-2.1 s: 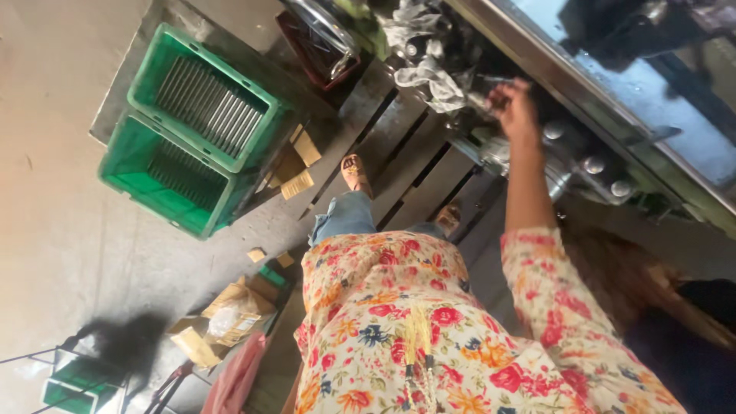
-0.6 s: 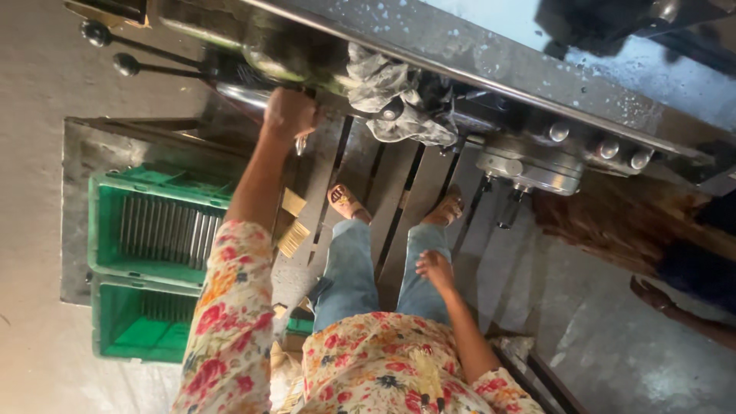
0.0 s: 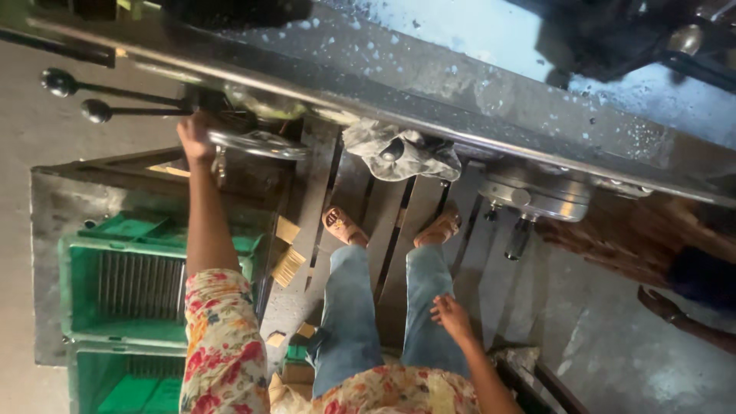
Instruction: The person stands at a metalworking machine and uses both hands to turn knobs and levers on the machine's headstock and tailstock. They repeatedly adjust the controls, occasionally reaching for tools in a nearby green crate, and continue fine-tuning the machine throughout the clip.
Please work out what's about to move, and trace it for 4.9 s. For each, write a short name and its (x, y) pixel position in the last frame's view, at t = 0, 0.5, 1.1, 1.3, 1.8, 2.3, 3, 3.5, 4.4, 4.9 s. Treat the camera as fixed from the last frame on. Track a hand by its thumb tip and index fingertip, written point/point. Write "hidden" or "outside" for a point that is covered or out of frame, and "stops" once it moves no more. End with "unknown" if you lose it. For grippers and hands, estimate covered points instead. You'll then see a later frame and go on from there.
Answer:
chrome spoked handwheel: (258, 144) (279, 152) (270, 145) (267, 147) (270, 149) (269, 149) (271, 152) (280, 146) stops
steel dial handwheel with black crank handle: (534, 195) (534, 195) (558, 204) (560, 204) (557, 205) (557, 207) (557, 208) (555, 205) (534, 196) (531, 192)
left hand: (211, 89)/(219, 96) (241, 125)/(245, 116) (335, 144)/(331, 137) (331, 157)/(323, 155) (336, 174)/(314, 163) (331, 155)/(321, 156) (331, 145)/(319, 147) (380, 140)/(369, 111) (407, 148)/(414, 113) (395, 145)/(398, 109)
right hand: (426, 280)/(421, 287) (451, 268)/(453, 268) (538, 186)/(587, 174) (528, 188)/(589, 176) (529, 189)/(584, 178) (529, 187)/(584, 177) (509, 200)/(576, 177) (509, 228)/(594, 222) (559, 214)/(597, 206) (480, 196)/(482, 206)

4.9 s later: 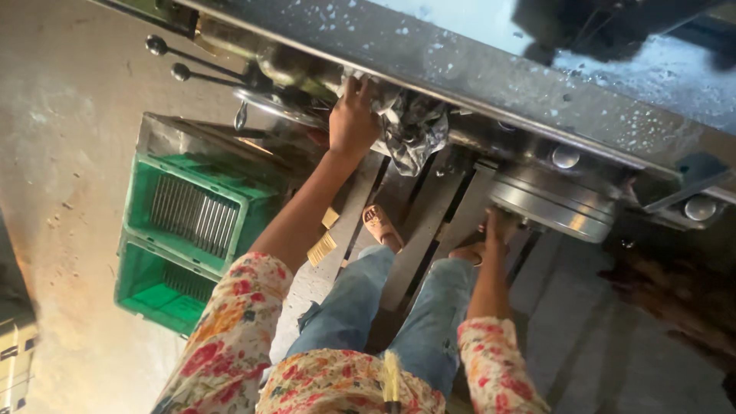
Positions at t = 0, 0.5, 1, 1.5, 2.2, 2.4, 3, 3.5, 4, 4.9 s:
steel dial handwheel with black crank handle: (552, 204) (552, 203) (549, 201) (548, 203) (561, 204) (565, 207) (572, 209) (573, 211) stops
left hand: (371, 113)/(372, 77) (368, 112)/(373, 77) (364, 106)/(376, 69) (362, 108)/(371, 74) (390, 111)/(388, 74) (395, 117)/(394, 76) (291, 83)/(274, 80) (303, 84)/(290, 109) (304, 87)/(293, 112) (292, 88)/(280, 104)
right hand: (484, 196)/(486, 208) (571, 232)/(577, 246) (478, 189)/(475, 194) (570, 223)/(578, 236) (483, 200)/(485, 208) (551, 228)/(570, 223) (591, 236)/(603, 245) (585, 233)/(600, 250) (586, 235)/(598, 251) (583, 244)/(603, 252)

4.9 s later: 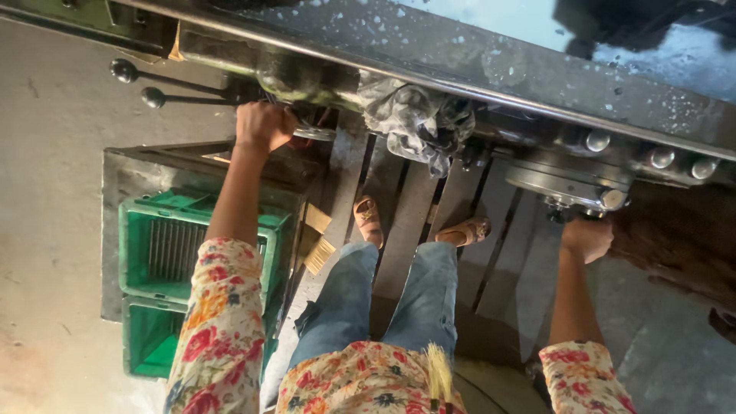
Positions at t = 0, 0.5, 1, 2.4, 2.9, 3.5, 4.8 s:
steel dial handwheel with black crank handle: (568, 184) (563, 183) (557, 181) (553, 178) (548, 175) stops
left hand: (294, 102)/(281, 120) (295, 95)/(286, 109) (355, 112)/(345, 90) (402, 91)/(387, 87) (398, 93)/(384, 83) (396, 102)/(380, 99) (405, 82)/(381, 97)
right hand: (581, 208)/(598, 212) (577, 200)/(592, 212) (572, 201)/(579, 209) (484, 183)/(484, 192) (569, 197)/(580, 203) (498, 171)/(503, 175) (540, 182)/(557, 189)

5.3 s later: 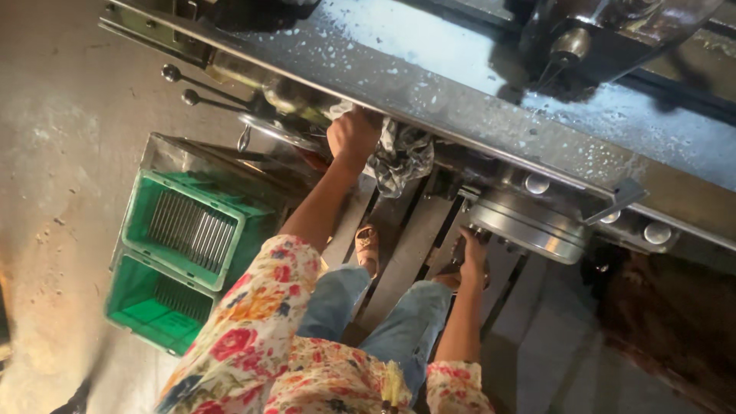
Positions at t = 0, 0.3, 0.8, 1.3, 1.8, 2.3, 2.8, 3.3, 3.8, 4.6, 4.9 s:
right hand: (460, 219)/(463, 224) (508, 251)/(506, 255) (549, 255)/(556, 275) (533, 235)/(551, 249) (475, 220)/(493, 216) (473, 234)/(477, 242) (541, 255)/(547, 273) (550, 257)/(557, 273) (544, 240)/(559, 250) (453, 213)/(455, 226) (456, 222)/(461, 233)

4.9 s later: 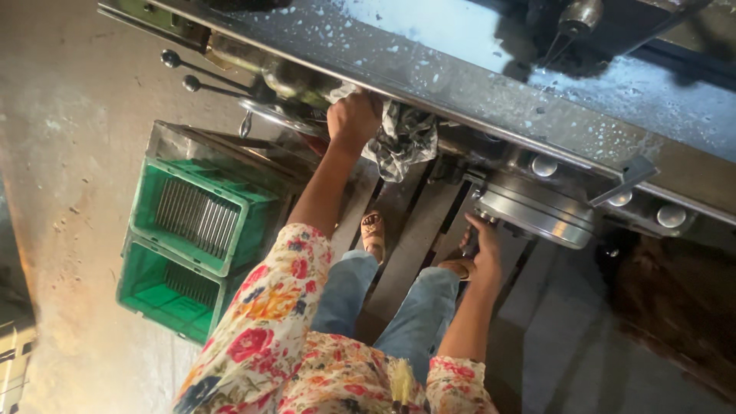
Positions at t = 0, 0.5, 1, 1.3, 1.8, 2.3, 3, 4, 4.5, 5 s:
left hand: (380, 88)/(364, 95) (379, 88)/(363, 89) (382, 92)/(364, 86) (382, 88)/(367, 89) (380, 84)/(362, 85) (377, 82)/(358, 89) (380, 83)/(360, 98) (377, 76)/(360, 81) stops
right hand: (462, 207)/(467, 219) (522, 237)/(526, 243) (544, 242)/(606, 237) (559, 229)/(596, 239) (550, 239)/(583, 212) (541, 222)/(533, 221) (485, 193)/(492, 192) (500, 225)/(505, 228) (522, 224)/(601, 231) (553, 230)/(593, 223)

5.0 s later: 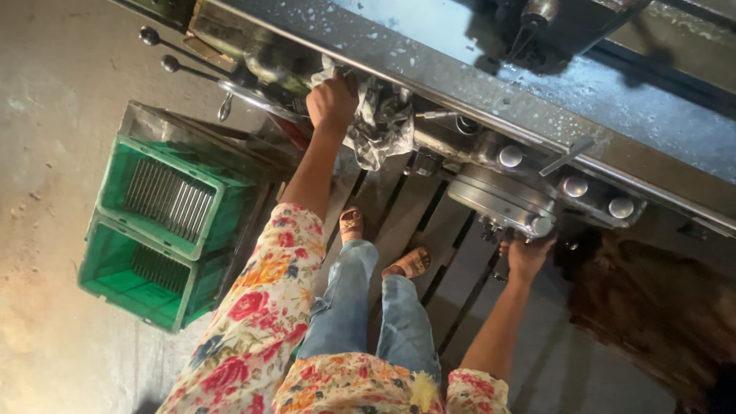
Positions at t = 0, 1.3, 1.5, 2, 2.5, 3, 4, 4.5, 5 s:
left hand: (357, 63)/(342, 73) (354, 62)/(338, 76) (354, 64)/(337, 72) (350, 72)/(336, 68) (352, 70)/(337, 62) (358, 70)/(339, 53) (356, 70)/(339, 64) stops
right hand: (518, 225)/(554, 219) (515, 218)/(502, 221) (496, 215)/(495, 217) (492, 199)/(504, 196) (444, 193)/(447, 192) (432, 191)/(430, 192) (472, 214)/(474, 218) (489, 205)/(558, 221) (494, 234)/(560, 226)

